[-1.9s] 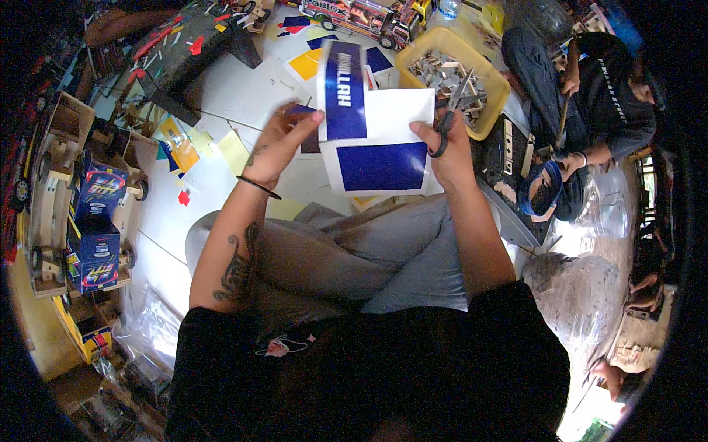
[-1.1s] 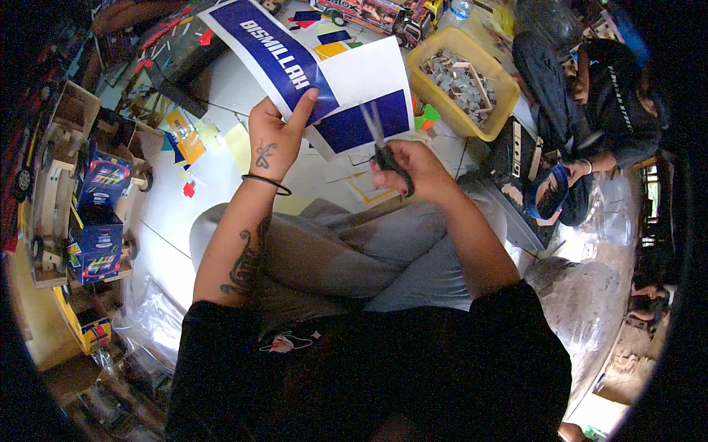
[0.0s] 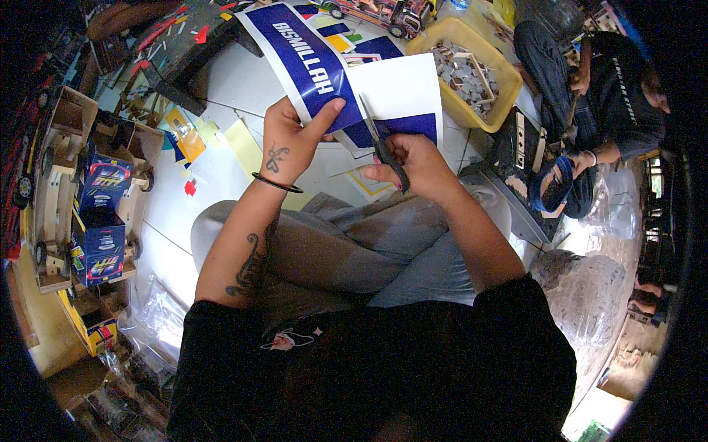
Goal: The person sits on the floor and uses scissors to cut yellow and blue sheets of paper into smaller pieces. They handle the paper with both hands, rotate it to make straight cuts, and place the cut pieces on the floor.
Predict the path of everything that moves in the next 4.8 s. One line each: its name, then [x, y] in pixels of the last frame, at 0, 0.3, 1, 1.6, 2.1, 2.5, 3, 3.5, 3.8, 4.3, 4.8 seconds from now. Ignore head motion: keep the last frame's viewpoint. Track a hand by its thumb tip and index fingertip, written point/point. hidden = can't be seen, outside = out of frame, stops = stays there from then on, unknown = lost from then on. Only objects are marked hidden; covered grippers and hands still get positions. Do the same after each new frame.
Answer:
blue and white BISMILLAH sticker sheet: [308, 62] [310, 63] [315, 67] [295, 77] [296, 74] [299, 74] [310, 83] [311, 82] [322, 87] [328, 89] [338, 94]
black-handled scissors: [381, 146] [382, 146] [383, 140] [377, 151] [379, 150] [380, 152] [386, 157] [387, 158] [391, 162] [394, 165] [398, 166]
right hand: [363, 174]/[383, 168] [364, 175]/[384, 165] [361, 171]/[379, 158] [361, 180]/[387, 170] [360, 180]/[380, 166] [360, 178]/[385, 170] [359, 175]/[382, 167] [360, 175]/[388, 168] [363, 173]/[385, 162] [370, 171]/[386, 158] [377, 168]/[385, 156]

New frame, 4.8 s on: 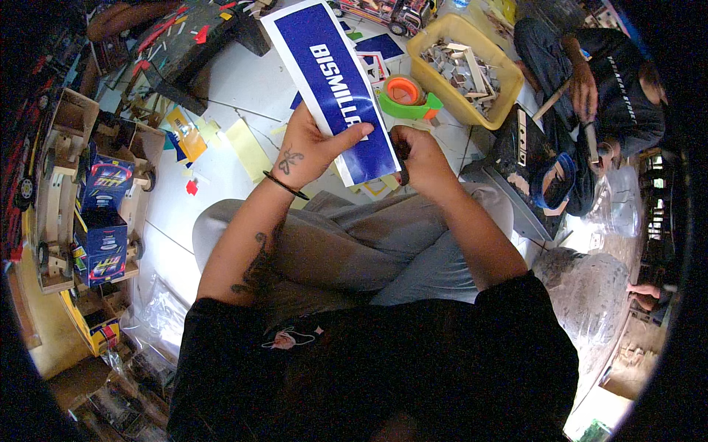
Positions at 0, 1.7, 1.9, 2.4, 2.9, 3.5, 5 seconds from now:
blue and white BISMILLAH sticker sheet: [337, 92] [338, 116] [338, 116] [347, 116] [357, 125] [365, 133] [372, 160]
left hand: [366, 129]/[355, 102] [348, 113]/[346, 112] [348, 112]/[346, 113] [359, 116]/[358, 115] [366, 121]/[366, 121] [371, 126]/[371, 126] [374, 124]/[372, 128]
right hand: [378, 166]/[386, 154] [386, 168]/[388, 161] [386, 169]/[389, 161] [388, 160]/[390, 152] [388, 157]/[390, 151] [386, 155]/[392, 151] [386, 151]/[389, 146]

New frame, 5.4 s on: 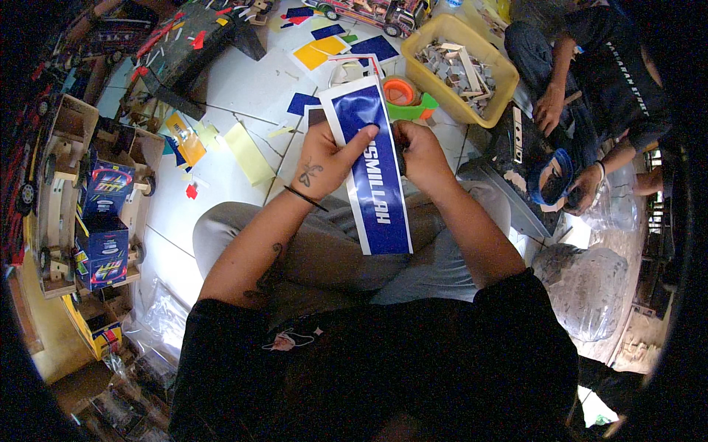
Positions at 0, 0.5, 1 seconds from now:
black-handled scissors: [398, 151] [398, 146] [390, 135]
left hand: [373, 132]/[374, 137] [376, 134]/[376, 137] [356, 122]/[357, 129]
right hand: [381, 150]/[386, 146] [384, 149]/[389, 146] [385, 147]/[397, 135]

